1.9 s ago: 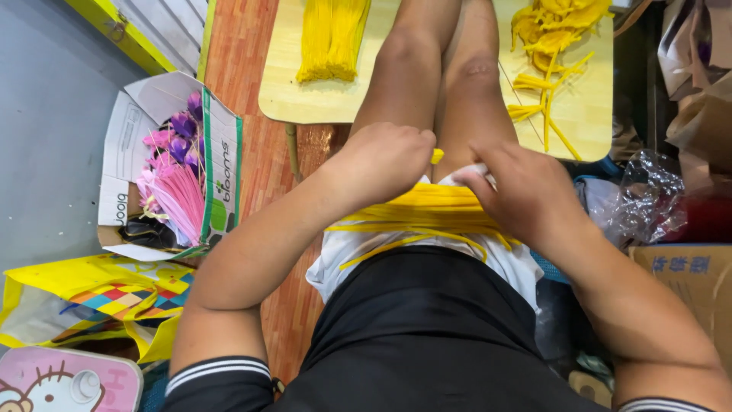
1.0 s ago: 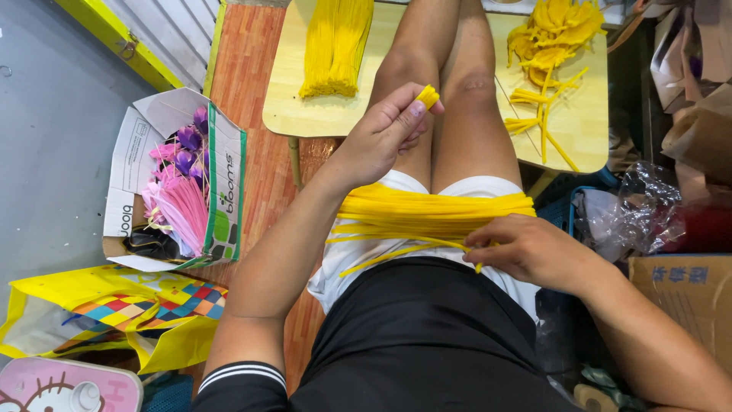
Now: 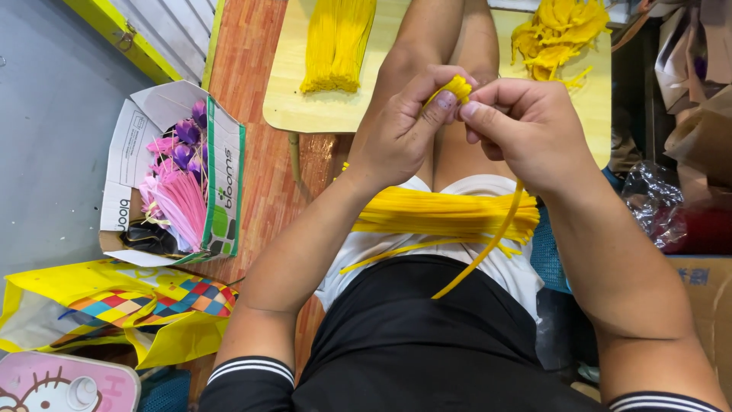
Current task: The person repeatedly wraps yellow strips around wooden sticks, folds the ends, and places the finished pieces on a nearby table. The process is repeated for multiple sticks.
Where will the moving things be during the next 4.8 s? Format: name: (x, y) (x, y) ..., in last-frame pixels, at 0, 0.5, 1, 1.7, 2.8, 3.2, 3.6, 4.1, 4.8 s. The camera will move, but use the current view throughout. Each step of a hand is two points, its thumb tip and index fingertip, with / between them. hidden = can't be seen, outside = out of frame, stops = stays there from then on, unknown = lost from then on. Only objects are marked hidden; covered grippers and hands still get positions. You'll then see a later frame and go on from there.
folded bunch of yellow pipe cleaners: (448, 92) (443, 106) (447, 113) (449, 123) (446, 130) (443, 124) (363, 72) (442, 129) (452, 142)
single yellow pipe cleaner: (514, 204) (547, 181) (557, 193) (558, 203) (529, 208) (538, 213) (504, 106) (487, 184) (507, 135)
left hand: (451, 97)/(470, 82) (460, 107)/(481, 91) (462, 117)/(484, 96) (464, 125)/(485, 104) (476, 137)/(484, 114) (477, 126)/(486, 113) (392, 72)/(402, 69) (476, 126)/(482, 128) (490, 134)/(502, 122)
right hand: (463, 109)/(461, 115) (467, 114)/(480, 126) (475, 114)/(477, 114) (488, 122)/(482, 127) (481, 126)/(472, 141) (480, 131)/(476, 137) (602, 109)/(607, 110) (483, 103)/(477, 84) (542, 47)/(521, 53)

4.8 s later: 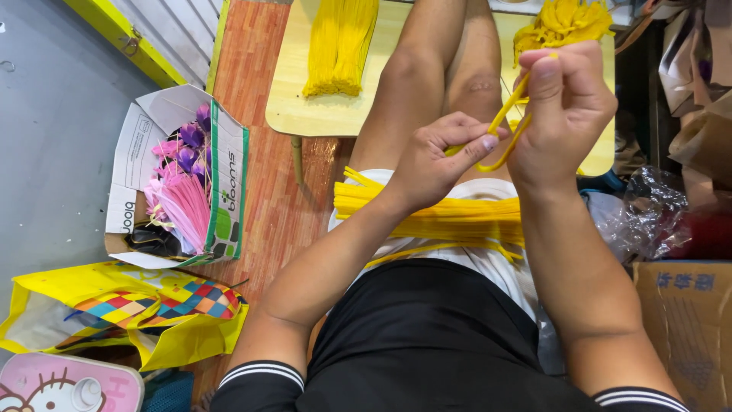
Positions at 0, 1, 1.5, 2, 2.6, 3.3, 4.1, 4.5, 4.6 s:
folded bunch of yellow pipe cleaners: (455, 149) (465, 170) (462, 170) (446, 151) (451, 149) (451, 177) (443, 161) (453, 163) (441, 167)
single yellow pipe cleaner: (510, 143) (528, 128) (524, 131) (467, 143) (497, 142) (516, 204) (513, 155) (480, 144) (474, 145)
left hand: (493, 142)/(505, 129) (481, 167)/(477, 177) (475, 167)/(481, 175) (453, 151)/(448, 157) (453, 154)/(456, 141) (464, 176)/(457, 186) (457, 157)/(460, 177) (455, 162)/(453, 165) (464, 161)/(466, 174)
right hand: (546, 57)/(524, 62) (624, 46)/(615, 42) (622, 48)/(615, 44) (472, 132)/(470, 140) (471, 142)/(466, 163) (479, 167)/(480, 163) (466, 151)/(474, 149) (471, 155)/(473, 159) (471, 156)/(472, 161)

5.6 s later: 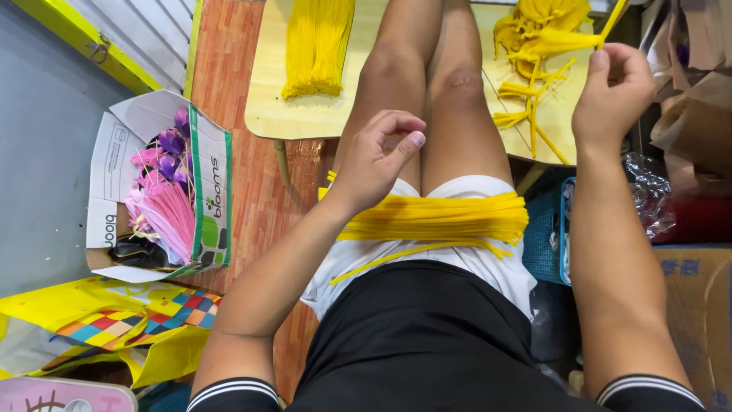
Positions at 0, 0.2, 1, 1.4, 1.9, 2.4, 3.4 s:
folded bunch of yellow pipe cleaners: (563, 42) (515, 97) stops
single yellow pipe cleaner: (606, 29) (543, 86) stops
small bunch of straight yellow pipe cleaners: hidden hidden hidden hidden hidden (425, 203) (454, 179)
left hand: (420, 137)/(425, 130) (420, 142)/(422, 138) (418, 229)/(421, 219) (420, 216)/(420, 207) (418, 215)/(417, 203) (413, 223)/(412, 211) (427, 191)/(427, 184)
right hand: (601, 50)/(598, 48) (542, 97)/(554, 91) (459, 238)/(456, 234) (438, 250)/(436, 240) (442, 243)/(441, 236) (441, 220)/(443, 211) (452, 227)/(469, 220)

